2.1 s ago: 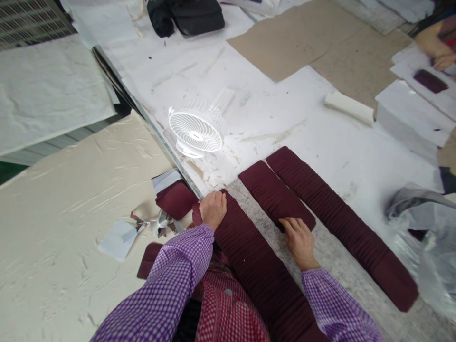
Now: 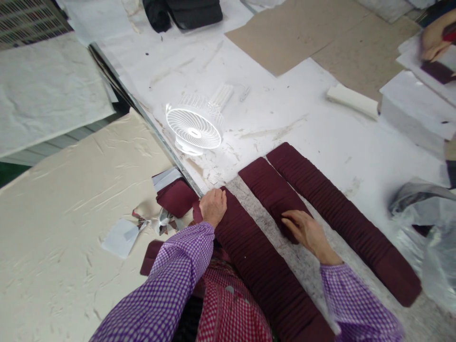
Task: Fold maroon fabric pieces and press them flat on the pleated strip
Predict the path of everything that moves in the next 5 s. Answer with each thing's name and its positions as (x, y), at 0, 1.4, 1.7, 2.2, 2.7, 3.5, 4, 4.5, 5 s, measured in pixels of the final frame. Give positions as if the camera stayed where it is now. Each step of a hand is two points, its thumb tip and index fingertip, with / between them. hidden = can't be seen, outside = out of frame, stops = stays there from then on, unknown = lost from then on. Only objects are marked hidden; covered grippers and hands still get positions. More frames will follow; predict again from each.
right hand: (285, 218)/(283, 214) (294, 199)/(296, 194) (294, 197)/(295, 190) (293, 196)/(294, 189) (293, 195)/(293, 186) (292, 198)/(297, 194) unknown

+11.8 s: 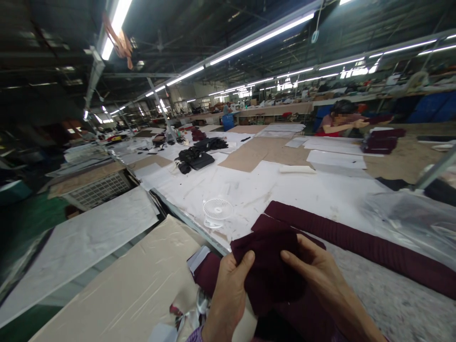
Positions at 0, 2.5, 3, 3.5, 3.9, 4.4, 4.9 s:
small stack of maroon fabric pieces: (268, 268) (296, 263) (293, 262) (272, 270) (269, 281) (273, 275) (265, 275)
right hand: (281, 250)/(278, 242) (284, 259)/(280, 246) (282, 252)/(288, 251) (288, 261)/(287, 249) (288, 263)/(291, 265) (288, 250)/(286, 251) (283, 249)/(282, 229)

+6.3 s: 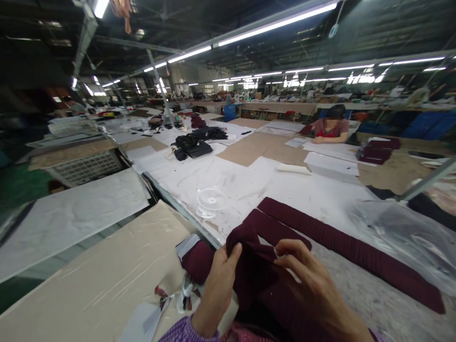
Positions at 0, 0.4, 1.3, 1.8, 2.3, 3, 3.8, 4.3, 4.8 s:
small stack of maroon fabric pieces: (256, 271) (264, 276) (269, 281) (267, 276) (259, 273) (254, 272) (256, 274) (250, 267) (252, 267)
left hand: (243, 243)/(242, 235) (243, 244)/(246, 235) (241, 248)/(254, 245) (234, 240)/(252, 238) (248, 262)/(247, 232) (249, 263)/(251, 241) (248, 266)/(253, 253) (243, 258)/(245, 243) (244, 257)/(245, 239)
right hand: (279, 262)/(278, 269) (281, 255)/(285, 255) (278, 266)/(277, 262) (270, 259)/(275, 270) (265, 260)/(271, 268) (276, 247)/(268, 239) (274, 257)/(281, 265) (276, 264)/(267, 257) (264, 270)/(262, 250)

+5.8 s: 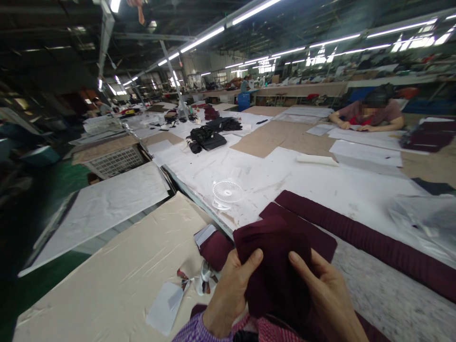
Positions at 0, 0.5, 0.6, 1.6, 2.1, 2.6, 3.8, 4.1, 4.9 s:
small stack of maroon fabric pieces: (274, 266) (269, 263) (269, 267) (270, 268) (272, 257) (291, 265) (286, 256) (287, 267) (282, 281)
left hand: (263, 250)/(266, 239) (250, 254)/(249, 240) (251, 255)/(249, 240) (268, 262)/(277, 257) (274, 257)/(279, 257) (284, 259)/(289, 252) (277, 246)/(281, 241) (252, 233)/(270, 227) (247, 230)/(264, 226)
right hand: (288, 254)/(285, 246) (314, 249)/(303, 238) (320, 253)/(306, 246) (287, 254)/(295, 268) (290, 252)/(301, 259) (308, 263)/(313, 267) (313, 254)/(295, 237) (310, 252)/(302, 240) (305, 267)/(294, 259)

